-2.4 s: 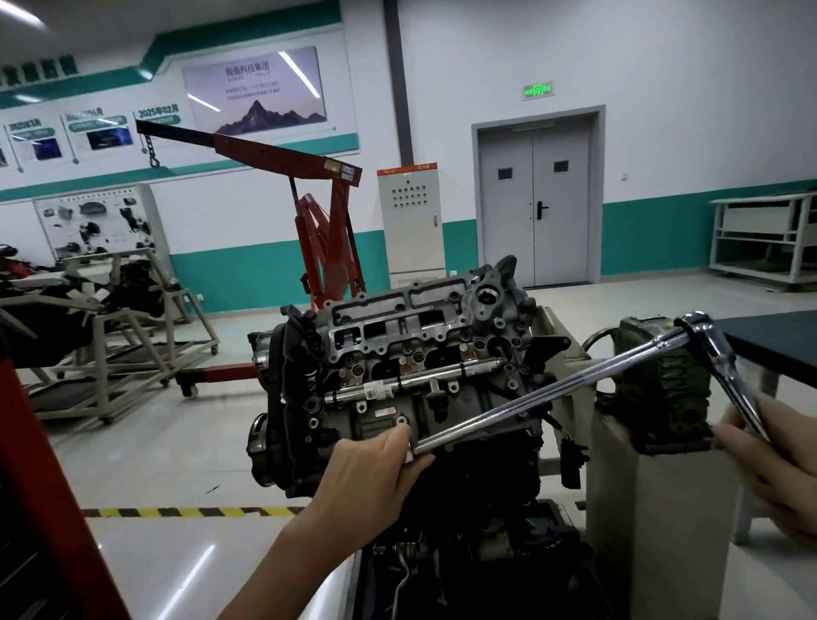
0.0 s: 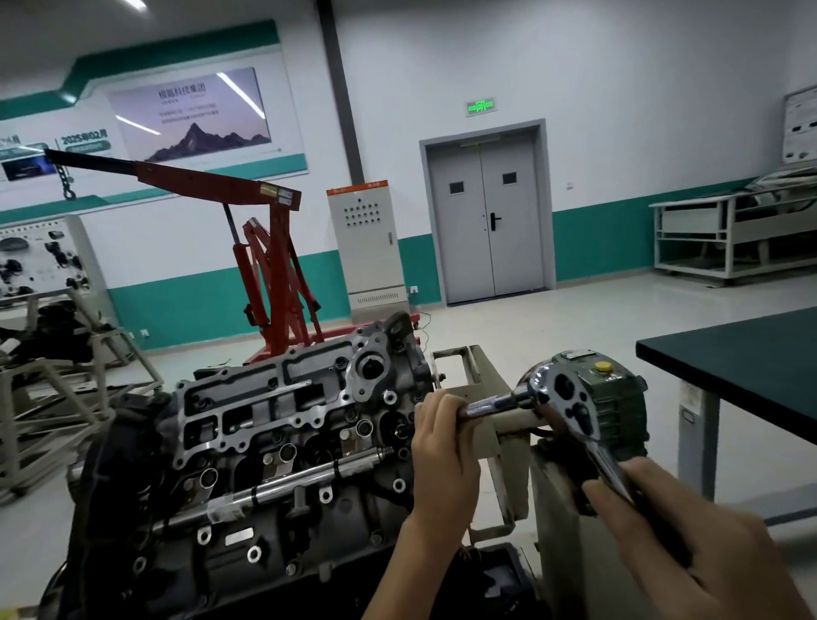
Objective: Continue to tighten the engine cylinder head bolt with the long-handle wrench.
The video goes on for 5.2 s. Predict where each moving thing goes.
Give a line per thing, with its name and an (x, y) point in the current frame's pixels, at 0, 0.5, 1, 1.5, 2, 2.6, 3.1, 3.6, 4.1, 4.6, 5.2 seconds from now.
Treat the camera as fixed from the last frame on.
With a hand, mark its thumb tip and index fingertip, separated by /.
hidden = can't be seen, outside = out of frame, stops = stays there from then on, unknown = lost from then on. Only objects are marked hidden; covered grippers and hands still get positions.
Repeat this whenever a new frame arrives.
chrome ratchet wrench with red grip and extension bar: hidden (465, 431) (455, 494) (467, 483) (452, 494) (484, 438) (452, 498) (479, 467) (471, 471) (440, 509) (476, 467)

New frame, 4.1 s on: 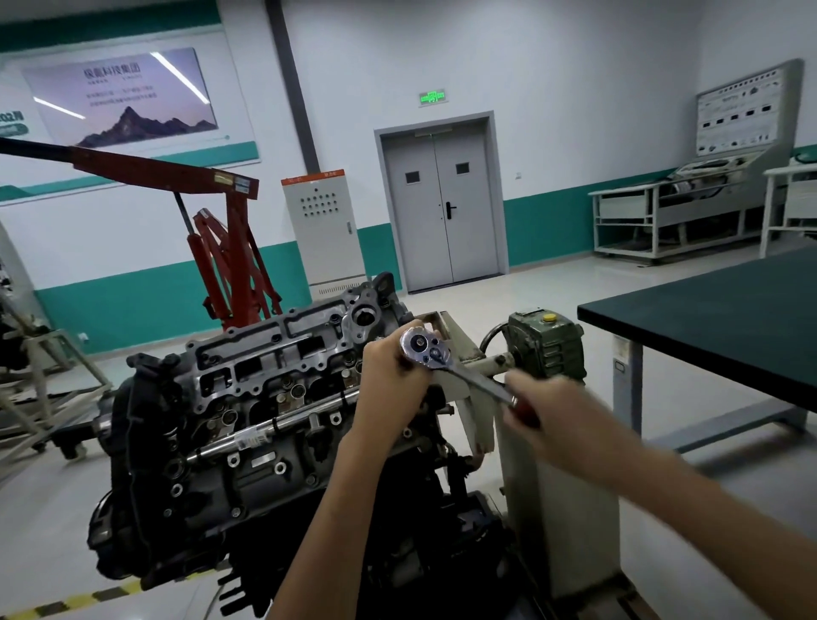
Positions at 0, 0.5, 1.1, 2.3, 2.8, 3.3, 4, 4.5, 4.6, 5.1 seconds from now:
chrome ratchet wrench with red grip and extension bar: (457, 368) (438, 391) (460, 365) (452, 371) (450, 385) (465, 347) (467, 345) (444, 391) (455, 376) (436, 394)
right hand: (495, 400)/(509, 393) (429, 477)/(446, 489) (505, 406)/(512, 398) (496, 424)/(501, 417) (462, 457)/(474, 456) (520, 363)/(526, 348) (518, 365)/(523, 351) (461, 464)/(467, 460) (494, 423)/(498, 413) (429, 477)/(435, 473)

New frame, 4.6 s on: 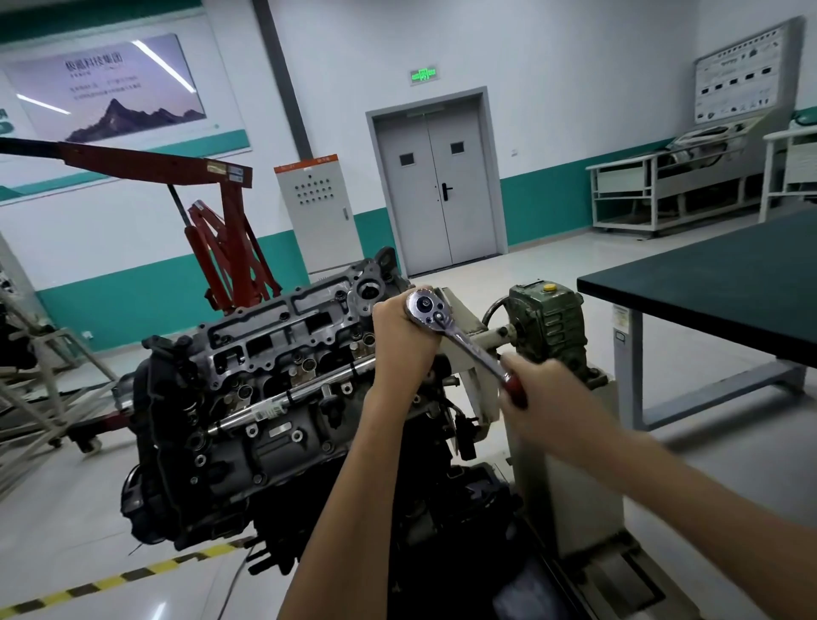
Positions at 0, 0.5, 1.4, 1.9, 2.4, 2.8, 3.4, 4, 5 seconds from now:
chrome ratchet wrench with red grip and extension bar: (460, 339) (443, 355) (455, 346) (443, 352) (469, 316) (443, 351) (444, 350) (463, 339) (448, 352)
left hand: (433, 313)/(429, 332) (444, 306)/(437, 325) (439, 311)/(436, 330) (443, 309)/(439, 317) (436, 310)/(435, 322) (436, 311)/(431, 320) (438, 312)/(434, 321) (431, 317)/(434, 327) (434, 312)/(433, 320)
right hand: (499, 381)/(502, 371) (440, 432)/(445, 428) (482, 404)/(489, 397) (443, 429)/(450, 429) (516, 350)/(521, 336) (452, 429)/(457, 423) (449, 425)/(456, 422) (488, 396)/(489, 387) (467, 422)/(466, 417)

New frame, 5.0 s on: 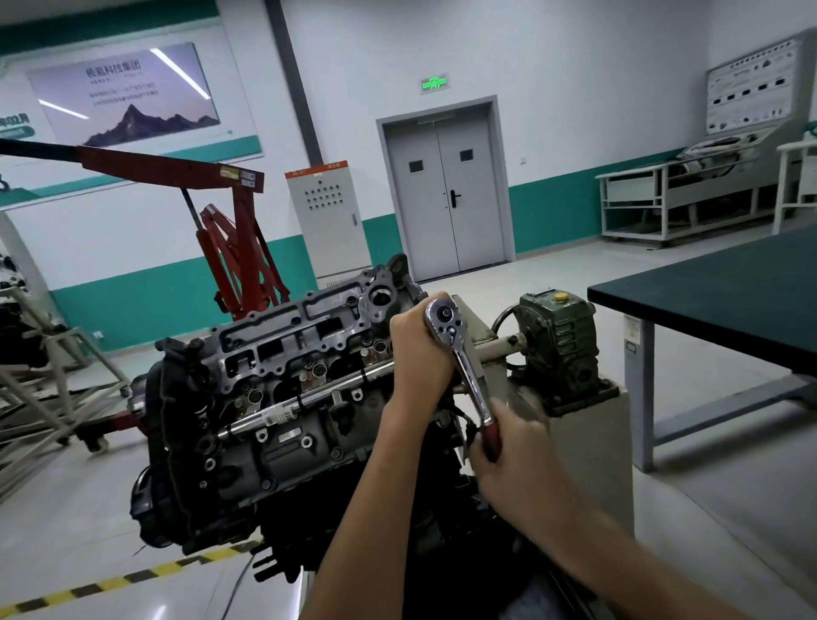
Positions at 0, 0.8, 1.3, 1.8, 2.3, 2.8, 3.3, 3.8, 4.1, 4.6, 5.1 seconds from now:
chrome ratchet wrench with red grip and extension bar: (462, 360) (472, 350) (467, 363) (485, 332) (481, 342) (463, 361) (483, 333) (475, 348) (476, 343) (487, 326) (463, 358)
right hand: (480, 432)/(480, 427) (507, 400)/(508, 393) (466, 440)/(466, 436) (526, 373)/(528, 360) (519, 392)/(513, 379) (459, 440)/(463, 435) (528, 372)/(533, 359) (509, 391)/(515, 381) (508, 394)/(515, 392) (532, 358)/(538, 349) (474, 431)/(485, 438)

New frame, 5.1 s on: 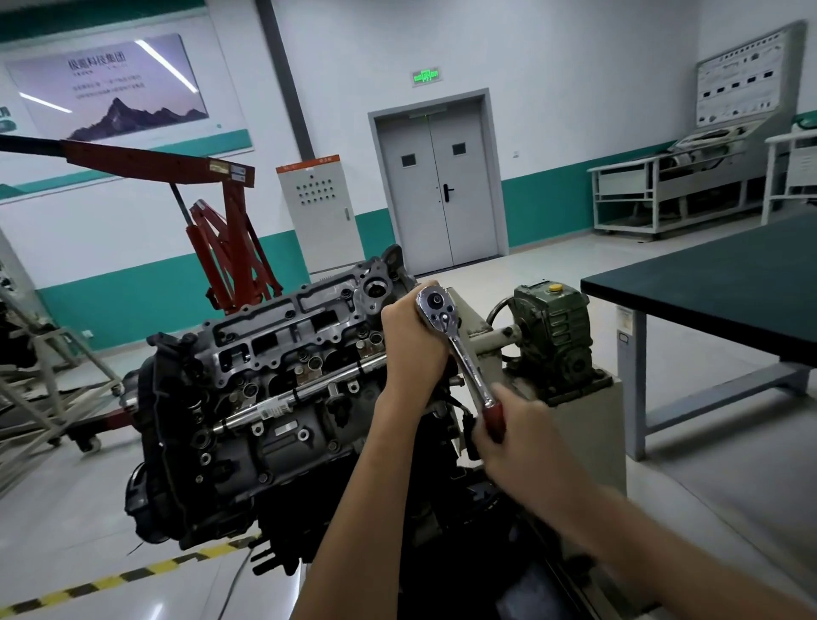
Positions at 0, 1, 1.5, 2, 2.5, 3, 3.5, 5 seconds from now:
chrome ratchet wrench with red grip and extension bar: (460, 348) (486, 316) (460, 351) (456, 351) (481, 312) (458, 350) (474, 340) (466, 348)
right hand: (471, 420)/(482, 426) (532, 344)/(531, 328) (478, 416)/(485, 416) (462, 425)/(471, 427) (533, 341)/(535, 324) (470, 426)/(477, 425) (496, 398)/(499, 391) (481, 418)/(481, 408)

